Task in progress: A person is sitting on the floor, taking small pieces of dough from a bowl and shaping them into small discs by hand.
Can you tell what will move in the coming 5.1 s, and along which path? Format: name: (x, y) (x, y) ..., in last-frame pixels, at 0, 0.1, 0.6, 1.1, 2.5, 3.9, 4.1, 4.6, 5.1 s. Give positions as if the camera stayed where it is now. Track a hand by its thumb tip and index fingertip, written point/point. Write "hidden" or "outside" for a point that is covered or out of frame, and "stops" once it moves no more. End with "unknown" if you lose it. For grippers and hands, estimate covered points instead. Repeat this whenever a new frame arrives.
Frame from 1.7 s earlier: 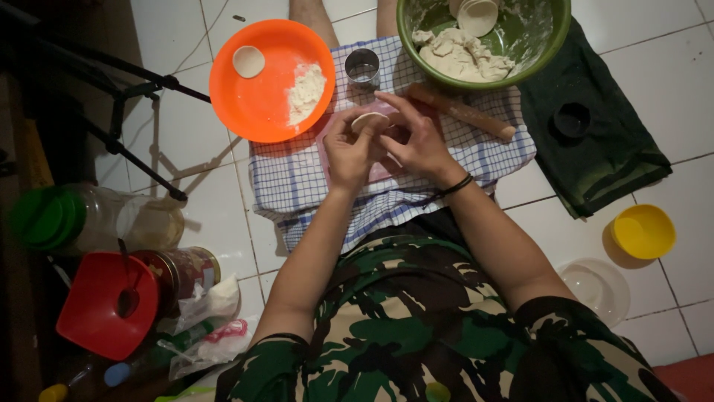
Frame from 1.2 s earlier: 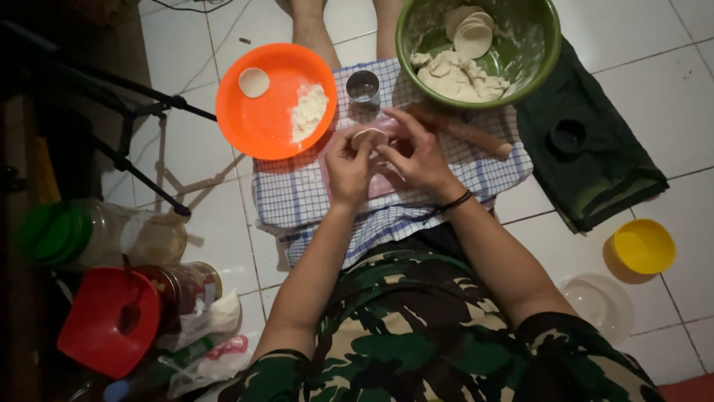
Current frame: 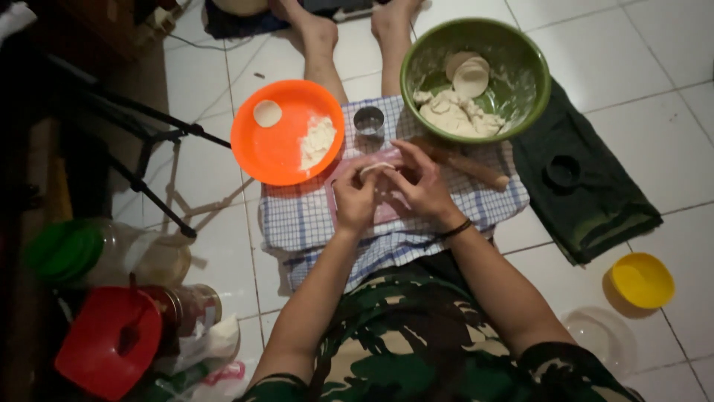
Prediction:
left hand: (380, 167)/(376, 160) (379, 165)/(376, 163) (384, 163)/(378, 158) (377, 162)/(369, 156) (399, 180)/(397, 172) (379, 167)/(382, 154) (375, 166)/(386, 157) (381, 167)/(397, 168) (382, 170)/(396, 162)
right hand: (381, 175)/(387, 140) (383, 171)/(389, 139) (388, 166)/(396, 137) (385, 173)/(393, 134) (387, 195)/(374, 147) (384, 177)/(387, 141) (377, 187)/(377, 152) (382, 180)/(382, 146) (383, 185)/(381, 148)

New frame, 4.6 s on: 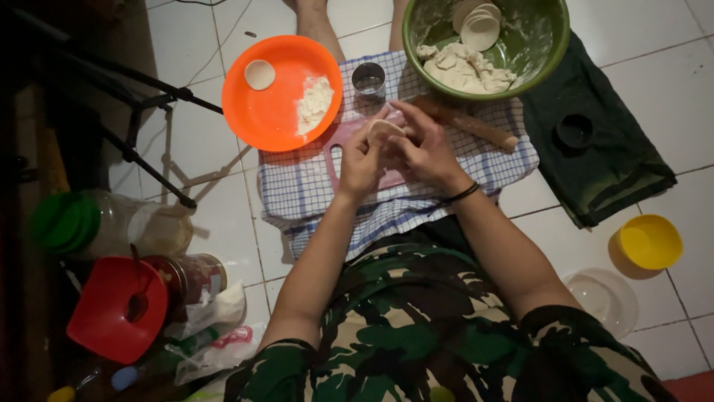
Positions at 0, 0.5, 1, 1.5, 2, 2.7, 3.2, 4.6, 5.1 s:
left hand: (384, 127)/(401, 127) (384, 128)/(400, 120) (386, 127)/(400, 123) (387, 124)/(397, 119) (385, 131)/(382, 127) (391, 126)/(391, 130) (383, 123)/(382, 126) (391, 130)/(399, 133) (390, 134)/(390, 128)
right hand: (385, 141)/(384, 103) (386, 145)/(383, 104) (392, 135)/(387, 103) (387, 131)/(389, 116) (397, 125)/(396, 123) (394, 125)/(390, 122) (393, 125)/(392, 112) (392, 154)/(377, 107) (390, 156)/(375, 105)

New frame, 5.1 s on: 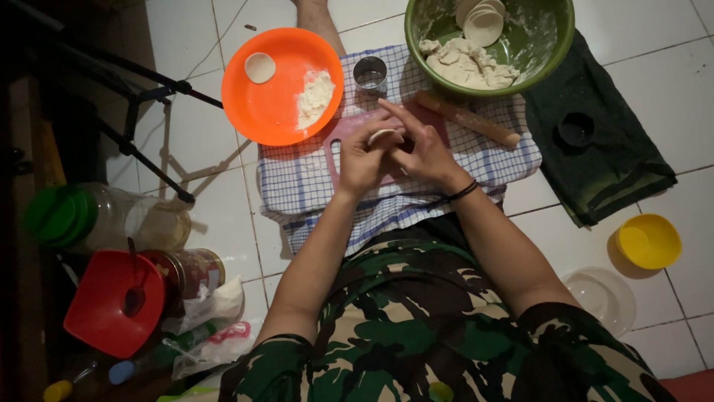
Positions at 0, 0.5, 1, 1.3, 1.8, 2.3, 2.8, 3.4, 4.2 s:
left hand: (389, 130)/(390, 124) (377, 117)/(384, 106) (391, 126)/(397, 125) (393, 130)/(386, 111) (394, 129)/(383, 114) (401, 134)/(388, 118) (392, 127)/(382, 114) (380, 119)/(380, 113) (396, 131)/(394, 113)
right hand: (389, 153)/(375, 101) (385, 133)/(391, 90) (386, 143)/(376, 105) (389, 146)/(383, 97) (390, 147)/(380, 98) (389, 147)/(374, 101) (392, 144)/(383, 98) (387, 139)/(385, 97) (388, 147)/(377, 101)

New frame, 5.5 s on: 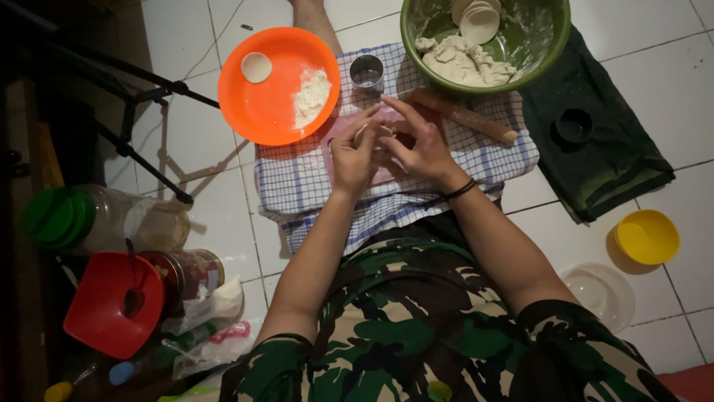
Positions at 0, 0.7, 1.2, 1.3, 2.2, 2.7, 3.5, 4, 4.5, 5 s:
left hand: (378, 120)/(385, 117) (372, 119)/(376, 116) (380, 118)/(384, 120) (378, 119)/(383, 121) (376, 117)/(378, 113) (373, 116)/(383, 112) (382, 122)/(393, 127) (387, 124)/(396, 126) (362, 116)/(371, 111) (376, 122)/(393, 129)

